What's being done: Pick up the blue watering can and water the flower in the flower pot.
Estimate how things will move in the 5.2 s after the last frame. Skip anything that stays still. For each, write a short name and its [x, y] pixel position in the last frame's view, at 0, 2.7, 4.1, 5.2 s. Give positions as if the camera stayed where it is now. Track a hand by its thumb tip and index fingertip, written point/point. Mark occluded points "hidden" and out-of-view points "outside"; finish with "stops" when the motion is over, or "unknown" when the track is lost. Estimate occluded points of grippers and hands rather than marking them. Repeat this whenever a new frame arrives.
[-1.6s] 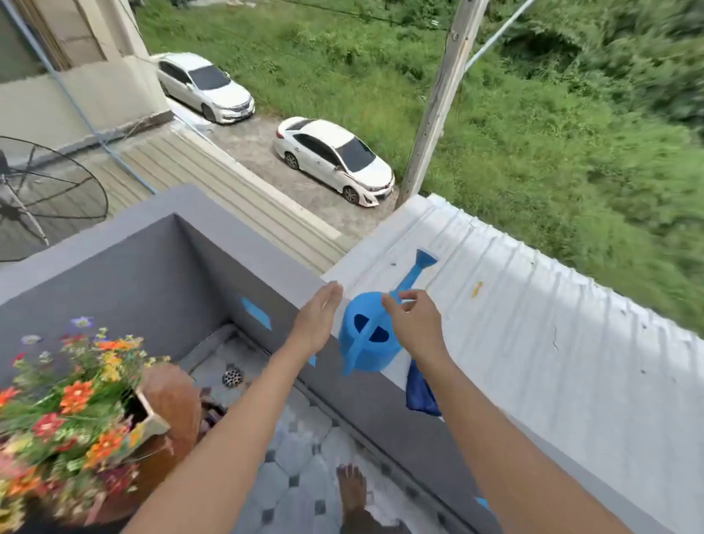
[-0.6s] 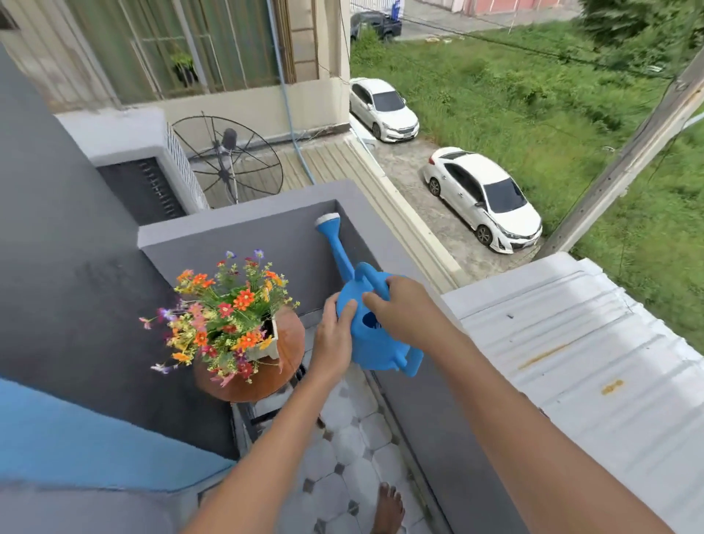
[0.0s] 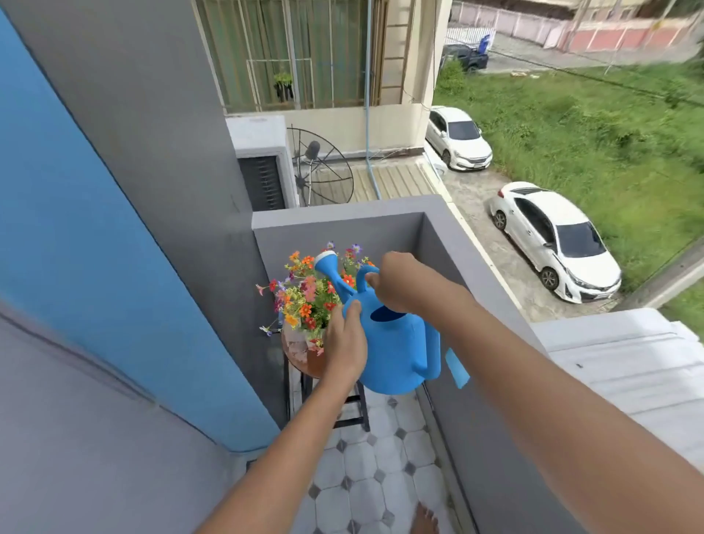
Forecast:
blue watering can: [389, 341] [410, 381] [419, 335] [576, 363]
left hand: [353, 302]/[362, 310] [370, 337]/[376, 366] [401, 293]/[401, 303] [578, 324]/[576, 337]
right hand: [377, 277]/[384, 290] [396, 315]/[406, 329] [425, 277]/[431, 301] [601, 338]/[590, 342]

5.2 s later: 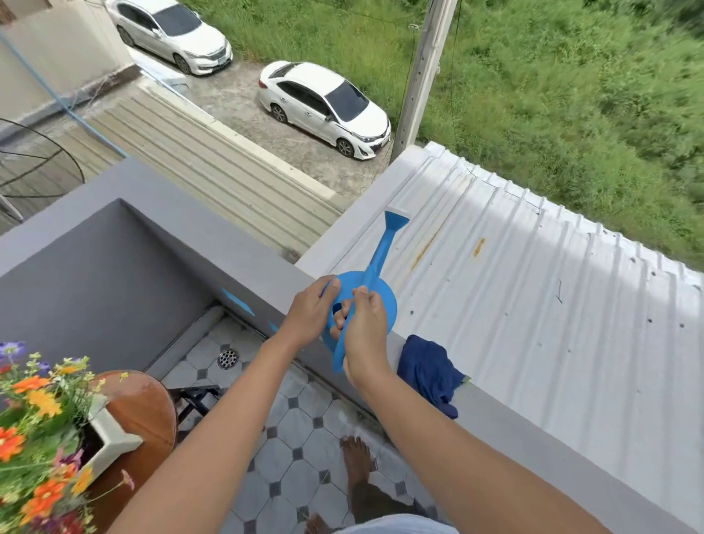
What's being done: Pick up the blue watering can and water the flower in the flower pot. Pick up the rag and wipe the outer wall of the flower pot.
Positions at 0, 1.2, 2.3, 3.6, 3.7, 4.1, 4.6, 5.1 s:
white flower pot with colorful flowers: [53, 446] [53, 446] [50, 449] outside outside outside outside outside
dark blue rag: [431, 373] [434, 383] [167, 436] outside outside outside outside outside
left hand: [337, 279]/[343, 297] [422, 384]/[409, 383] [111, 445]/[125, 444] outside outside outside outside outside
right hand: [360, 289]/[352, 304] [452, 387]/[451, 372] [185, 402]/[191, 394] outside outside outside outside outside/[8, 259]

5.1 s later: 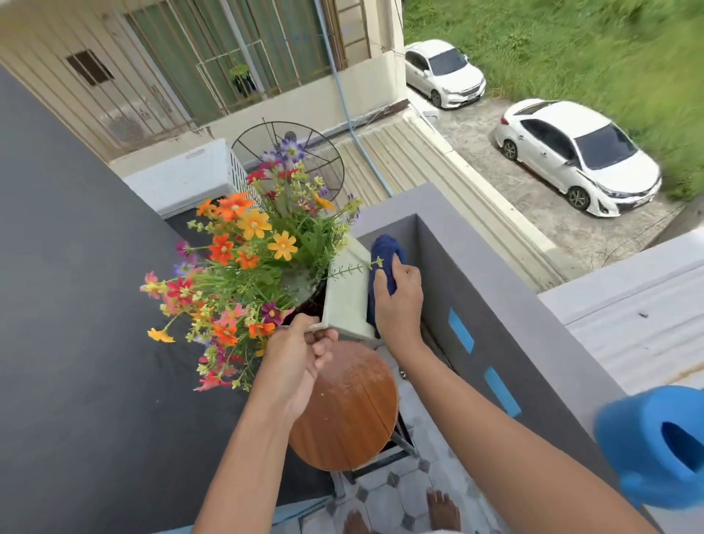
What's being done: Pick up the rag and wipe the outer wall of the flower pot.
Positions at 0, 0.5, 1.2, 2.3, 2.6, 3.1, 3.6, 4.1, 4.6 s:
white flower pot with colorful flowers: [284, 275] [283, 269] [310, 266] [276, 243] [287, 248] [283, 248] [272, 243] [304, 266] [314, 246]
dark blue rag: [384, 264] [371, 219] [387, 300] [362, 236] [371, 285] [380, 212] [357, 228] [389, 271] [377, 250]
left hand: [318, 317]/[329, 319] [310, 319]/[321, 328] [262, 287]/[273, 294] [314, 289]/[328, 305] [315, 301]/[324, 308] [319, 302]/[329, 312] [300, 300]/[313, 309] [267, 313]/[268, 328] [315, 297]/[336, 319]
right hand: [380, 271]/[391, 252] [368, 225]/[365, 222] [381, 268]/[384, 257] [348, 256]/[360, 227] [364, 291]/[375, 268] [377, 231]/[385, 207] [356, 233]/[360, 210] [359, 244]/[357, 245] [357, 247]/[371, 257]

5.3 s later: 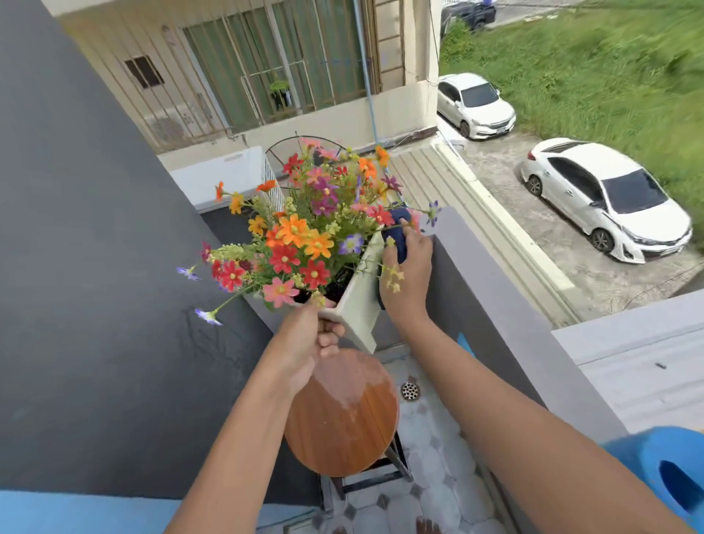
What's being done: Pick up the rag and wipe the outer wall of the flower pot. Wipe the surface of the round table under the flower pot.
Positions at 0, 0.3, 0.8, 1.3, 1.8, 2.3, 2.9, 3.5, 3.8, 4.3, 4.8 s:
white flower pot with colorful flowers: [319, 253] [291, 244] [305, 246] [310, 253] [303, 278] [271, 290] [257, 303] [264, 313] [261, 313] [269, 312] [268, 312]
dark blue rag: [395, 237] [362, 280] [381, 252] [391, 248] [393, 324] [362, 344] [287, 413] [299, 436] [362, 369] [319, 455] [366, 391]
left hand: [323, 307]/[336, 312] [311, 294]/[322, 303] [318, 305]/[333, 317] [309, 320]/[319, 325] [281, 337]/[284, 343] [266, 331]/[270, 336] [254, 334]/[258, 337] [257, 346]/[263, 350] [257, 344]/[262, 349] [263, 344]/[270, 348] [263, 342]/[271, 343]
right hand: [390, 248]/[397, 227] [358, 299]/[361, 272] [376, 263]/[386, 240] [394, 251]/[384, 230] [373, 293]/[357, 290] [363, 358]/[361, 345] [292, 425]/[285, 410] [290, 463]/[291, 445] [359, 381]/[361, 367] [312, 479]/[310, 465] [360, 408]/[361, 395]

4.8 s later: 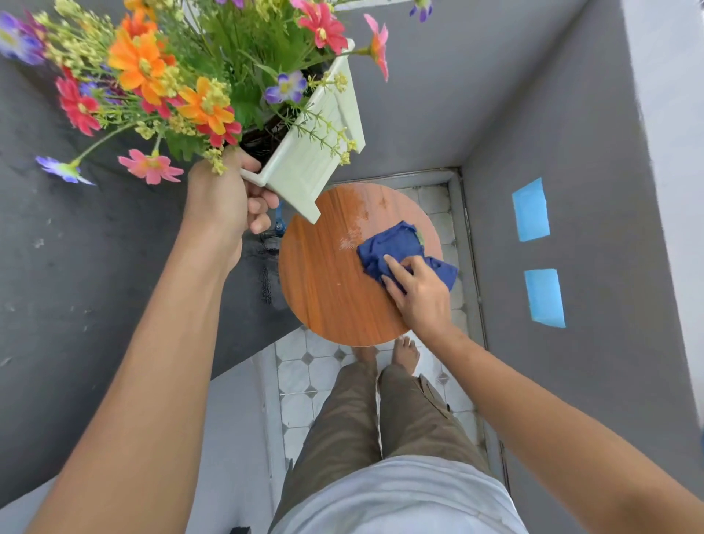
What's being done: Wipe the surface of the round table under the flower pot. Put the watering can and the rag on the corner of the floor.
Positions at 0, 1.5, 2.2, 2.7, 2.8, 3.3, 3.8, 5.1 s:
blue watering can: outside outside outside outside outside outside [703, 372] [428, 283]
white flower pot with colorful flowers: [251, 99] [293, 185] [342, 256] [347, 261] [347, 261] [347, 261] [347, 261] hidden
dark blue rag: [400, 253] [418, 242] [470, 356] outside outside outside outside [475, 312]
left hand: [245, 170]/[262, 178] [289, 262]/[302, 262] [411, 331]/[420, 328] [587, 358]/[566, 345] outside outside outside [447, 292]/[445, 298]
right hand: [388, 275]/[391, 257] [400, 259]/[404, 243] [483, 350]/[483, 330] outside outside unknown

